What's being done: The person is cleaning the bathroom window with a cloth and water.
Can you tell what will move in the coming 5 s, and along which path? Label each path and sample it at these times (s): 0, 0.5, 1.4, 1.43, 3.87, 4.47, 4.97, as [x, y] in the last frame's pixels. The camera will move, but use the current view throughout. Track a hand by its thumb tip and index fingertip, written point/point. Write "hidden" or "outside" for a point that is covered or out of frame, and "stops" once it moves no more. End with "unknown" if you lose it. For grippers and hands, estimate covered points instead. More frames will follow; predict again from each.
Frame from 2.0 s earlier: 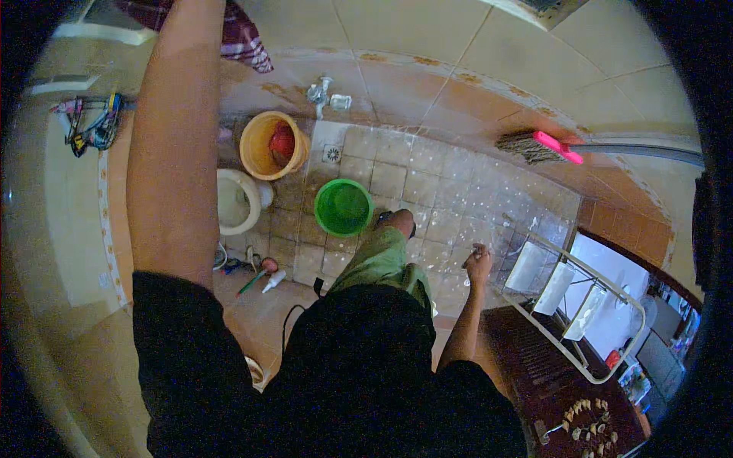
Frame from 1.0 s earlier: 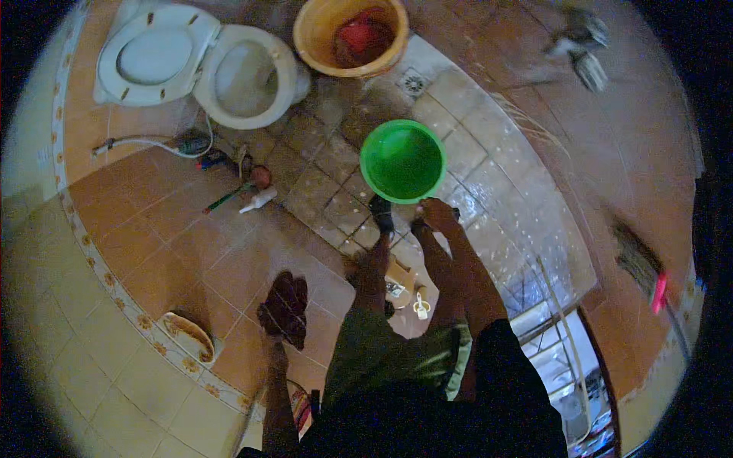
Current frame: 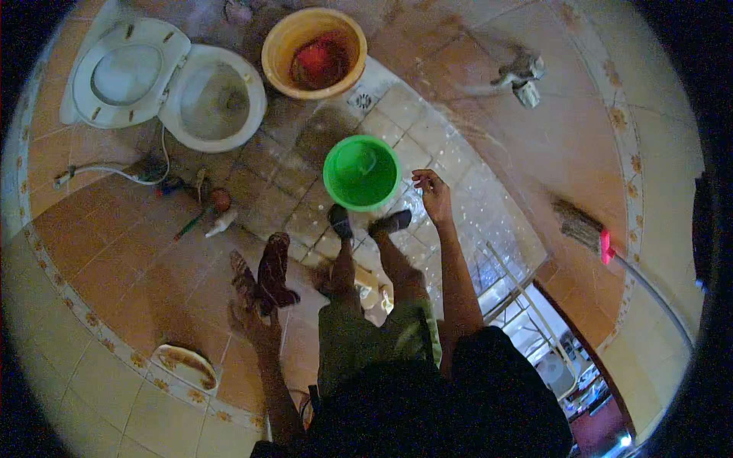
maroon plaid cloth: [269, 277] [292, 273] [462, 47] [462, 52] hidden [328, 263] [319, 285]
left hand: [274, 306]/[249, 293] [249, 273]/[250, 276] [517, 79]/[498, 41] [523, 79]/[509, 44] [277, 197]/[250, 187] [310, 257]/[288, 250] [314, 267]/[297, 265]
right hand: [423, 178]/[415, 173] [396, 209]/[396, 208] [477, 67]/[464, 54] [479, 68]/[469, 53] [672, 248]/[672, 242] unknown

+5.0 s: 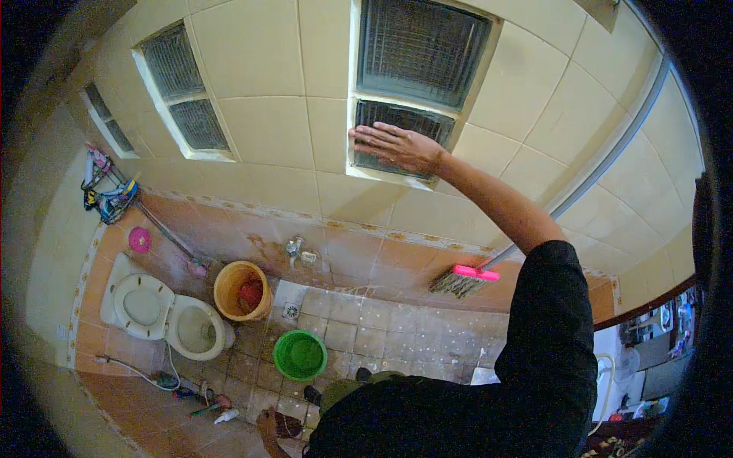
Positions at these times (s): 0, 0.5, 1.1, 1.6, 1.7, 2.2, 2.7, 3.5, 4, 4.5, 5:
maroon plaid cloth: [286, 425] [291, 431] [280, 423] [286, 426] [283, 426] [298, 330] [322, 353] [383, 316] [408, 314] [410, 185] [427, 183]
left hand: [275, 411]/[268, 415] [272, 420]/[266, 423] [261, 414]/[252, 415] [274, 405]/[271, 406] [269, 406]/[263, 404] [275, 346]/[272, 339] [302, 323]/[294, 316] [369, 244]/[357, 249] [338, 202]/[332, 192] [298, 78]/[277, 54] [303, 78]/[287, 54]
right hand: [382, 162]/[354, 143] [388, 153]/[375, 123] [410, 161]/[388, 161] [470, 331]/[475, 326] [457, 357]/[460, 353] [392, 333]/[388, 325] [337, 324]/[337, 310] [400, 298]/[385, 284] [441, 308]/[428, 283] [374, 164]/[392, 157] [405, 142]/[422, 129]

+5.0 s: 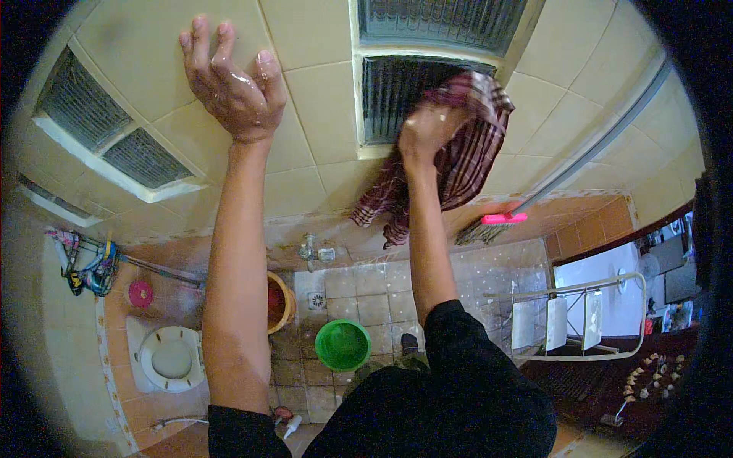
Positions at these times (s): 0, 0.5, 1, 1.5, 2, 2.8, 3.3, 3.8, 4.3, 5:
maroon plaid cloth: [460, 149] [431, 137] [438, 137] [422, 128] [404, 126] [402, 100] [399, 97] [388, 131] [385, 169] [389, 155]
left hand: [270, 48]/[235, 21] [265, 53]/[231, 28] [261, 52]/[228, 30] [270, 51]/[235, 28] [258, 53]/[223, 29] stops
right hand: [420, 101]/[440, 82] [397, 101]/[409, 74] [416, 109]/[419, 96] [388, 111]/[386, 99] [388, 113]/[386, 108] [389, 119]/[377, 97] [387, 111]/[372, 79] [380, 123]/[376, 113] [386, 153]/[381, 130] [383, 153]/[380, 143]

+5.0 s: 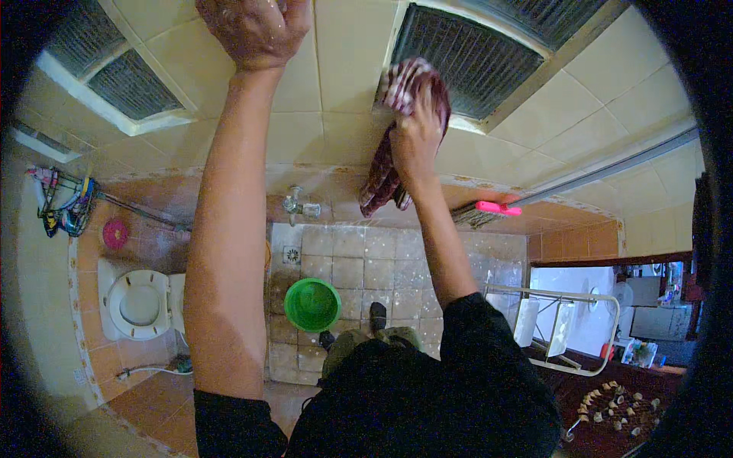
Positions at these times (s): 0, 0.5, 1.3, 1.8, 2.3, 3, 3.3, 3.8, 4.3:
maroon plaid cloth: [403, 117] [410, 86] [490, 106] [493, 95] [487, 104] [461, 135] [467, 137] [459, 144] [414, 143]
right hand: [398, 113]/[397, 102] [406, 81]/[407, 63] [470, 95]/[479, 76] [470, 93]/[481, 65] [447, 101]/[466, 72] [428, 126]/[449, 101] [432, 122]/[459, 93] [424, 128]/[444, 104] [371, 138]/[408, 95]

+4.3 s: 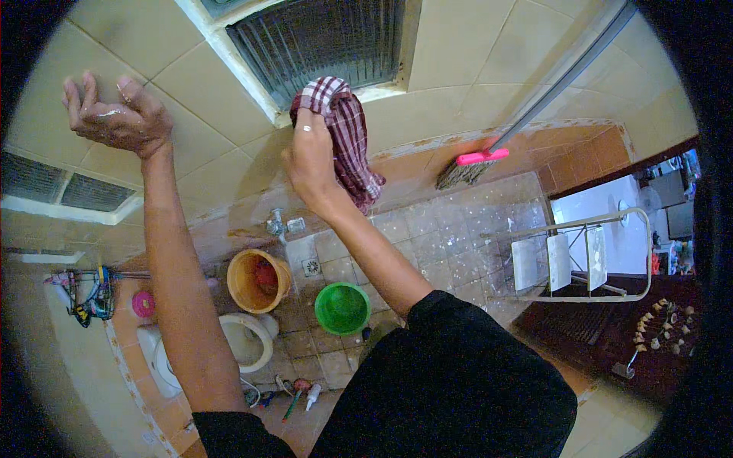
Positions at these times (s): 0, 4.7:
maroon plaid cloth: [341, 132] [357, 130]
right hand: [300, 144]/[312, 90] [359, 116]/[339, 99]

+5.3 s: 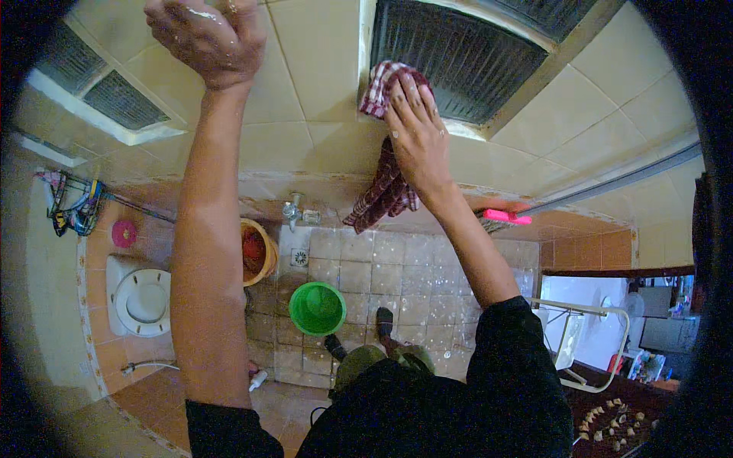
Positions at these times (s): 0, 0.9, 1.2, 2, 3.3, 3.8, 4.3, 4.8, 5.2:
maroon plaid cloth: [386, 135] [456, 135] [445, 143] [458, 148] [453, 163] [419, 217] [433, 370] [413, 333] [381, 333]
left hand: outside outside outside outside outside outside [323, 147]/[326, 127] [394, 340]/[398, 324] [359, 339]/[353, 327]
right hand: [395, 121]/[386, 96] [420, 137]/[443, 106] [408, 142]/[423, 128] [432, 123]/[440, 112] [434, 124]/[450, 114] [437, 230]/[438, 213] [456, 345]/[454, 335] [435, 335]/[438, 320] [423, 324]/[419, 317]

